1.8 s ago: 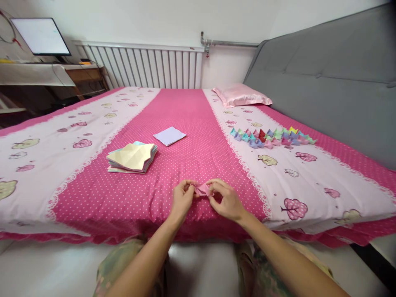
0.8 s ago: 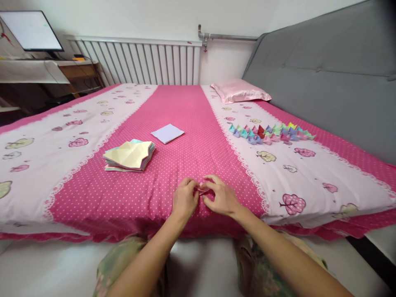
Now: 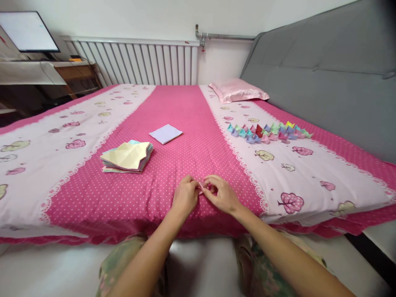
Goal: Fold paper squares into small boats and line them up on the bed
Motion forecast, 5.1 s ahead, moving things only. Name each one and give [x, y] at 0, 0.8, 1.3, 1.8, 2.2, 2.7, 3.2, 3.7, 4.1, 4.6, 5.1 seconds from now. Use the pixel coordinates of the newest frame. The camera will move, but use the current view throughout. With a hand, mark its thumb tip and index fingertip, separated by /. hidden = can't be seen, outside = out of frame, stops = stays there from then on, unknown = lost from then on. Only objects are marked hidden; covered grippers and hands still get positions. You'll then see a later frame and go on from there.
pink paper boat: [201, 188] [201, 193] [201, 191] [200, 192] [199, 192] [200, 193] [196, 194] [196, 193] [199, 191] [200, 188] [234, 146]
left hand: [197, 188]/[201, 190] [194, 193]/[196, 195] [199, 193]/[201, 194] [199, 207]/[199, 196] [198, 206]/[199, 198] [196, 204]/[200, 196] [188, 191]/[190, 191] [185, 194]/[192, 188] [183, 194]/[192, 186] [175, 175]/[177, 170] [177, 176]/[177, 170]
right hand: [206, 189]/[204, 188] [204, 190]/[198, 190] [203, 189]/[199, 189] [204, 191]/[198, 191] [202, 194]/[197, 191] [203, 197]/[196, 191] [199, 194]/[196, 192] [199, 193]/[196, 193] [201, 196]/[196, 184] [209, 188]/[205, 190] [244, 152]/[239, 151]

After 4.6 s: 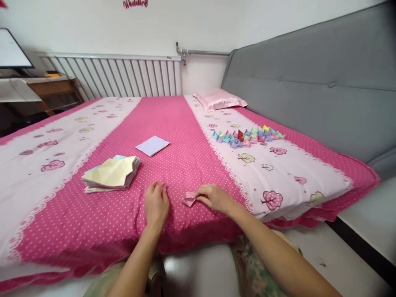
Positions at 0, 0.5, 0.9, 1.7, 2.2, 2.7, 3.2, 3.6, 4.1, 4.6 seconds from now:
pink paper boat: [189, 199] [218, 154] [228, 144] [223, 147] stops
left hand: [164, 189]/[166, 184] [166, 189]/[166, 183] [166, 189]/[165, 183] [165, 190]/[165, 185] [164, 194]/[165, 188] [158, 149]/[158, 147] [160, 150]/[154, 146] [160, 151]/[155, 149] stops
right hand: [198, 198]/[194, 200] [227, 159]/[223, 159] [232, 144]/[229, 144] [213, 167]/[213, 169] [212, 168]/[213, 171] [185, 143]/[185, 145] [191, 151]/[190, 152] stops

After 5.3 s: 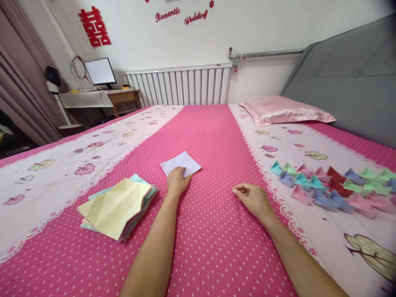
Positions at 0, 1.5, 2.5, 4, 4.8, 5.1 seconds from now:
lavender paper square: [181, 164] [186, 156] [179, 164] [177, 164] [239, 185] [236, 191]
left hand: [190, 175]/[185, 168] [178, 163]/[181, 155] [188, 175]/[185, 170] [185, 171]/[185, 170] [246, 202]/[246, 203] [248, 204]/[250, 202]
right hand: [235, 190]/[234, 191] [236, 189]/[234, 190] [234, 190]/[232, 191] [234, 191]/[233, 191] [270, 168]/[270, 163] [244, 173]/[238, 167]

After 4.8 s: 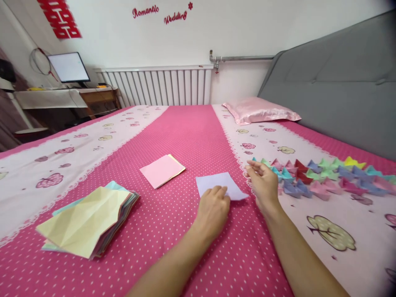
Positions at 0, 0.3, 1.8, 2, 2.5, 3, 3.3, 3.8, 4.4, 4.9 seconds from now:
lavender paper square: [220, 185] [217, 191] [222, 197] [223, 197] [224, 197] [219, 183] [215, 192] [217, 191] [216, 191] [216, 184]
left hand: [226, 200]/[227, 202] [228, 202]/[230, 200] [204, 185]/[199, 180] [208, 188]/[204, 179] [210, 191]/[204, 178] [210, 187]/[207, 184] [197, 186]/[197, 178] [208, 187]/[206, 173] [214, 194]/[211, 181] [212, 199]/[212, 183]
right hand: [246, 166]/[246, 162] [223, 173]/[218, 167] [230, 179]/[233, 171] [228, 182]/[231, 170] [229, 183]/[230, 171] [237, 177]/[241, 171] [228, 177]/[231, 173] [227, 188]/[232, 174] [228, 189]/[232, 175] [202, 196]/[200, 181]

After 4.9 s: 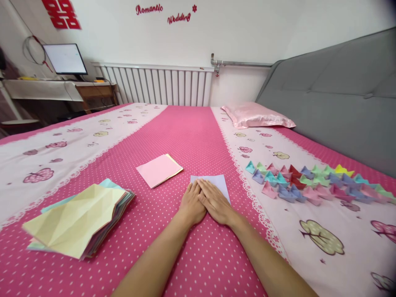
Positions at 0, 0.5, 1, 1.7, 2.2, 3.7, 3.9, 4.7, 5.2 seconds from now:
lavender paper square: [213, 186] [208, 186] [208, 194] [211, 193] [207, 187] [215, 205] [215, 205] [210, 192] [211, 192]
left hand: [209, 201]/[209, 185] [206, 197]/[206, 183] [196, 192]/[192, 181] [197, 192]/[190, 175] [199, 185]/[200, 182] [209, 197]/[212, 205] [213, 205]/[213, 212] [210, 188]/[213, 195] [211, 189]/[215, 193]
right hand: [199, 198]/[197, 182] [204, 194]/[207, 181] [216, 191]/[222, 178] [224, 192]/[223, 174] [222, 185]/[225, 166] [226, 188]/[230, 193] [220, 187]/[223, 187] [214, 184]/[213, 176] [218, 177]/[216, 169]

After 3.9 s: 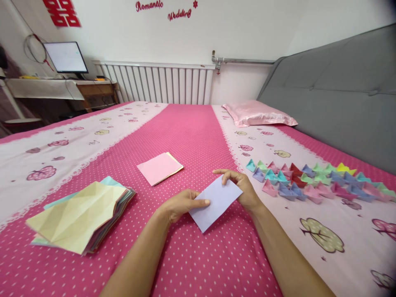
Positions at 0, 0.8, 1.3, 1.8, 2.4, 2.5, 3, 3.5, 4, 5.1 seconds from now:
lavender paper square: [214, 202] [209, 190] [211, 189] [207, 183] [209, 186] [208, 186] [211, 187] [217, 198] [211, 188] [214, 184]
left hand: [212, 202]/[212, 210] [210, 186]/[213, 193] [210, 186]/[214, 191] [210, 186]/[209, 184] [207, 182]/[203, 179] [206, 183]/[196, 172] [210, 184]/[211, 192] [217, 198]/[211, 206] [212, 187]/[212, 192] [212, 185]/[217, 188]
right hand: [220, 185]/[223, 185] [213, 182]/[213, 174] [218, 175]/[216, 167] [214, 180]/[210, 172] [213, 181]/[211, 179] [215, 179]/[213, 179] [216, 177]/[214, 177] [212, 182]/[212, 187] [216, 177]/[215, 182] [222, 172]/[219, 176]

